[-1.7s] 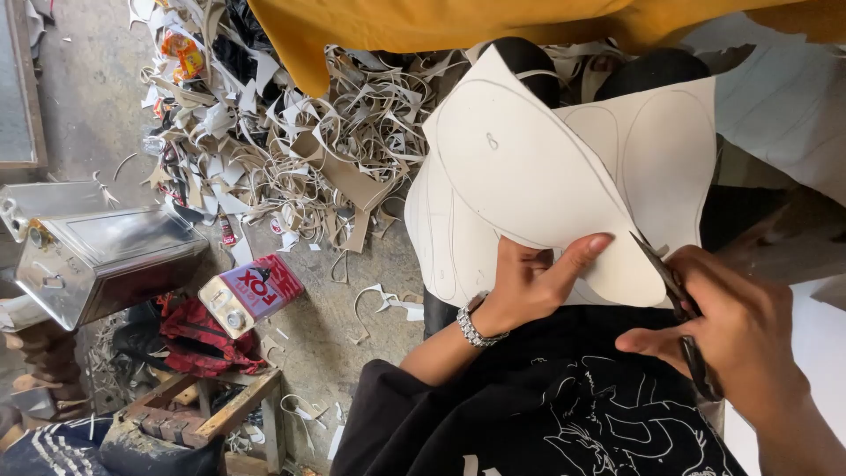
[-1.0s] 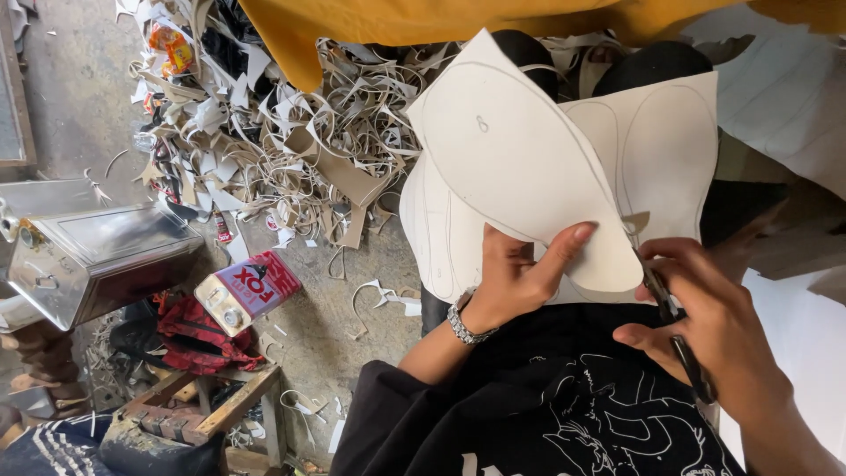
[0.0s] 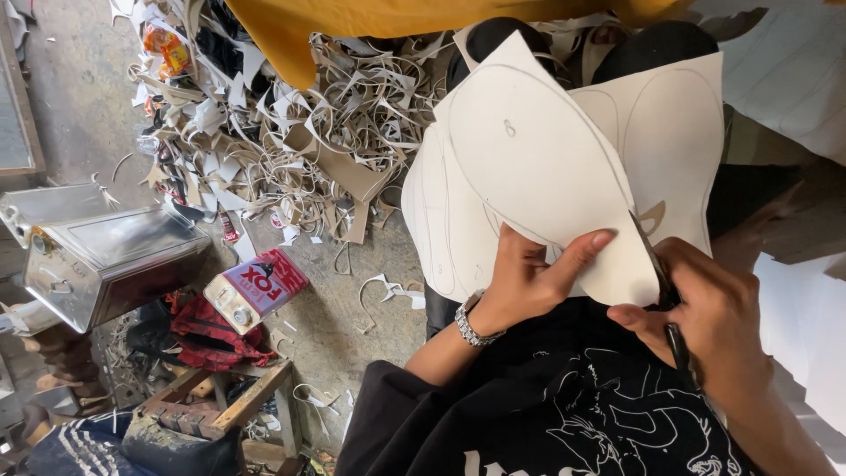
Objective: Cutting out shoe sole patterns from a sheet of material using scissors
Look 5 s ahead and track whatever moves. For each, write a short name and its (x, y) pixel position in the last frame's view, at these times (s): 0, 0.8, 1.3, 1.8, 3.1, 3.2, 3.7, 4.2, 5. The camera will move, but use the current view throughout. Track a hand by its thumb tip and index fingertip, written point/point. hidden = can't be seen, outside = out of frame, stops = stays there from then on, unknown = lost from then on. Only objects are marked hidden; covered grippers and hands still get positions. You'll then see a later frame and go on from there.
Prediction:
black-handled metal scissors: (668, 301) (663, 296) (627, 305) (643, 320) (644, 313) (643, 314) (647, 308) (654, 308) (657, 307)
cream sole-shaped piece: (539, 169) (554, 175) (512, 152) (511, 156) (552, 192) (551, 192) (562, 195) (577, 205) (574, 210)
left hand: (607, 239)/(607, 249) (617, 247)/(600, 265) (550, 192)/(531, 236) (551, 199)/(536, 219) (603, 241)/(541, 282) (602, 241)/(555, 284) (610, 249)/(571, 273) (617, 259)/(559, 293) (600, 220)/(590, 229)
right hand: (612, 309)/(651, 283) (611, 318)/(645, 280) (602, 320)/(598, 275) (608, 346)/(605, 318) (603, 331)/(620, 308) (600, 329)/(623, 314) (608, 332)/(641, 318) (612, 324)/(647, 308) (606, 317)/(670, 319)

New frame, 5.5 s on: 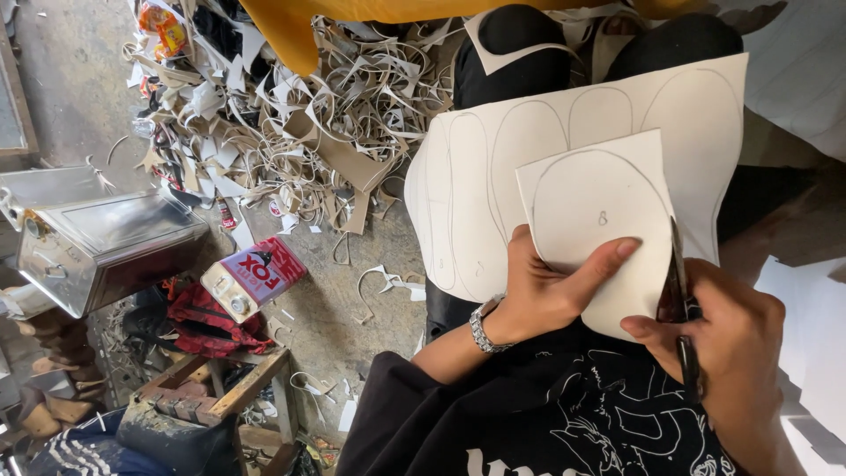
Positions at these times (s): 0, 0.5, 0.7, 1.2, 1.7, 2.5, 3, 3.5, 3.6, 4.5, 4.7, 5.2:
black-handled metal scissors: (682, 309) (688, 310) (688, 310) (695, 306) (693, 313) (687, 318) (697, 310) (717, 318) (716, 319) (729, 325) (723, 323) (730, 306)
cream sole-shaped piece: (603, 230) (606, 244) (602, 244) (610, 252) (608, 246) (605, 250) (615, 255) (641, 277) (639, 277) (628, 290) (620, 290) (585, 288)
left hand: (632, 251)/(613, 254) (636, 261)/(580, 296) (632, 261)/(600, 282) (633, 272)/(602, 293) (625, 252)/(616, 262) (621, 256)/(602, 274) (631, 263)/(609, 277) (653, 290)/(652, 280) (652, 291)/(638, 295) (639, 311)/(603, 310) (636, 308)/(588, 305) (543, 288)/(580, 271)
right hand: (621, 321)/(679, 314) (628, 321)/(689, 323) (624, 331)/(679, 312) (629, 338)/(689, 309) (632, 339)/(682, 309) (629, 330)/(659, 278) (644, 341)/(680, 299) (659, 364)/(717, 321) (660, 362)/(716, 322) (654, 359)/(706, 272) (641, 355)/(720, 291) (673, 327)/(716, 307)

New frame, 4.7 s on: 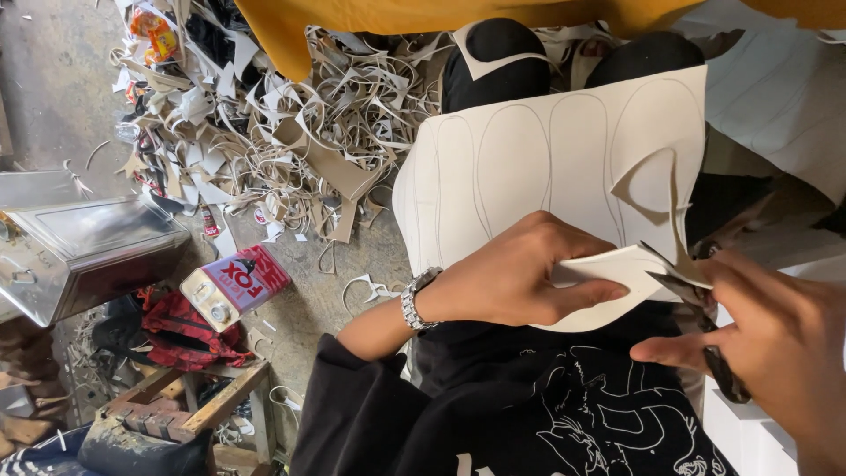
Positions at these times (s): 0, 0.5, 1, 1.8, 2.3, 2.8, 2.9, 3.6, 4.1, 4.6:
black-handled metal scissors: (701, 317) (706, 302) (687, 305) (699, 318) (702, 320) (709, 325) (712, 325) (715, 325) (706, 306) (700, 314)
cream sole-shaped piece: (608, 280) (573, 286) (550, 278) (534, 281) (535, 283) (516, 268) (513, 266) (517, 226) (533, 196) (537, 202)
left hand: (623, 295)/(578, 296) (534, 285)/(569, 269) (654, 269)/(672, 299) (635, 279)/(603, 290) (640, 285)/(597, 309) (576, 256)/(607, 282) (575, 264)/(604, 283) (564, 273)/(605, 287) (594, 238)/(611, 230) (610, 254)/(605, 246)
right hand: (627, 349)/(697, 288) (655, 322)/(693, 305) (635, 339)/(661, 291) (652, 353)/(684, 300) (661, 368)/(686, 304) (654, 379)/(688, 268) (653, 373)/(687, 276) (639, 361)/(694, 289) (642, 330)/(692, 303) (642, 346)/(686, 299)

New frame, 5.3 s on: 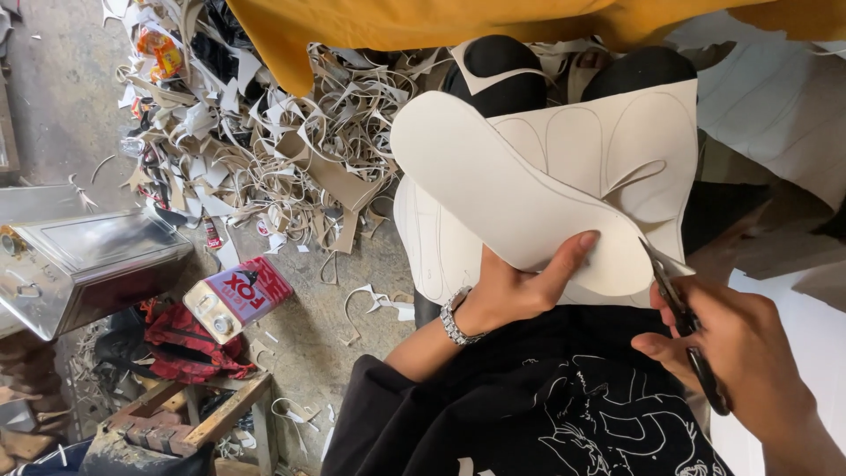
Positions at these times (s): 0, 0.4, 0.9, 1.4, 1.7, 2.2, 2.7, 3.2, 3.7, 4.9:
black-handled metal scissors: (683, 323) (689, 319) (693, 315) (700, 326) (695, 321) (680, 320) (669, 324) (661, 322) (648, 324) (657, 308)
cream sole-shaped piece: (518, 202) (528, 215) (541, 211) (562, 209) (560, 215) (566, 218) (568, 234) (580, 245) (580, 249) (607, 257)
left hand: (589, 244)/(576, 242) (573, 247)/(595, 237) (604, 272)/(582, 274) (614, 278)/(617, 248) (614, 286)/(621, 261) (589, 257)/(579, 279) (591, 260)/(542, 304) (600, 275)/(563, 311) (608, 279)/(571, 307) (627, 295)/(576, 317)
right hand: (635, 344)/(662, 312) (631, 351)/(674, 305) (634, 346)/(696, 312) (633, 349)/(674, 286) (634, 355)/(683, 300) (625, 353)/(665, 296) (607, 351)/(661, 304) (604, 350)/(648, 289) (599, 353)/(640, 321) (606, 346)/(645, 289)

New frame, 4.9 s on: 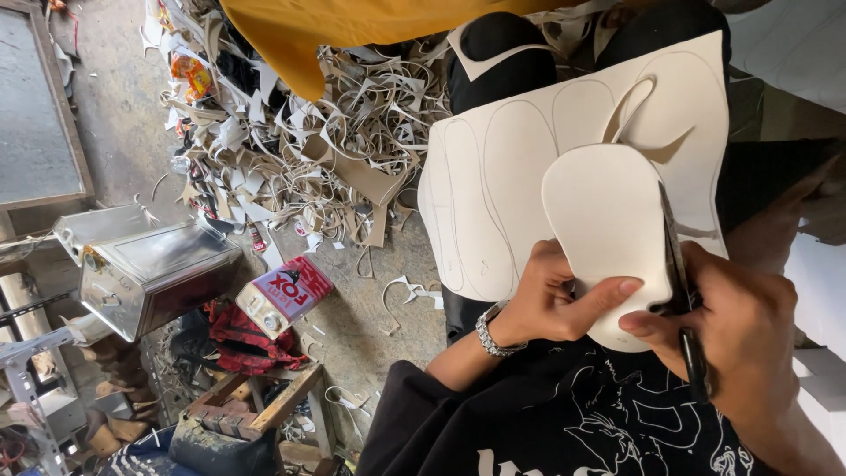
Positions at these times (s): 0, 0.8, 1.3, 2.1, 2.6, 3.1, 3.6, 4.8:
black-handled metal scissors: (679, 291) (692, 283) (759, 221) outside (822, 215) (826, 209) (785, 221) (780, 202)
cream sole-shaped piece: (612, 241) (624, 256) (586, 154) outside outside outside hidden hidden
large cream sheet with traced soles: (555, 148) (555, 148) (555, 148) (555, 148) (555, 148) (555, 148) (555, 148) (596, 159)
left hand: (634, 281)/(584, 306) (634, 286)/(579, 308) (644, 194)/(628, 200) outside outside outside (560, 172)/(603, 159) (627, 271)/(652, 237)
right hand: (621, 334)/(668, 270) (624, 312)/(688, 287) (709, 234)/(678, 238) outside (820, 177)/(779, 204) (810, 177)/(785, 222) (749, 203)/(752, 197) (731, 196)/(746, 180)

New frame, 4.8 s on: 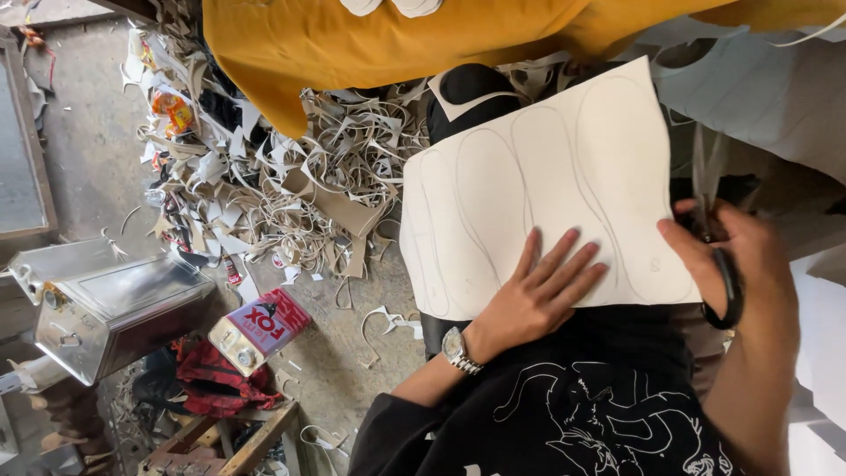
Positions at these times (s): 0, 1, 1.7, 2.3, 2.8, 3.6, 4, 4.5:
black-handled metal scissors: (707, 231) outside (725, 353) (728, 350) (732, 334) (741, 321) (740, 310) (749, 302)
large cream sheet with traced soles: (545, 198) (608, 191) (577, 211) (576, 217) (584, 220) (591, 221) (591, 221) (594, 229)
left hand: (586, 295)/(604, 264) (708, 270)/(716, 291) (708, 269)/(704, 307) (714, 259)/(700, 300) (720, 264)/(704, 302) (714, 273)/(708, 283) (714, 283)/(715, 287) (667, 304)/(711, 299)
right hand: (667, 227)/(679, 213) (823, 188)/(817, 188) (699, 347)/(697, 355) (708, 332)/(704, 359) (712, 336)/(708, 350) (709, 321)/(726, 334) (705, 307)/(725, 317) (709, 304)/(740, 324)

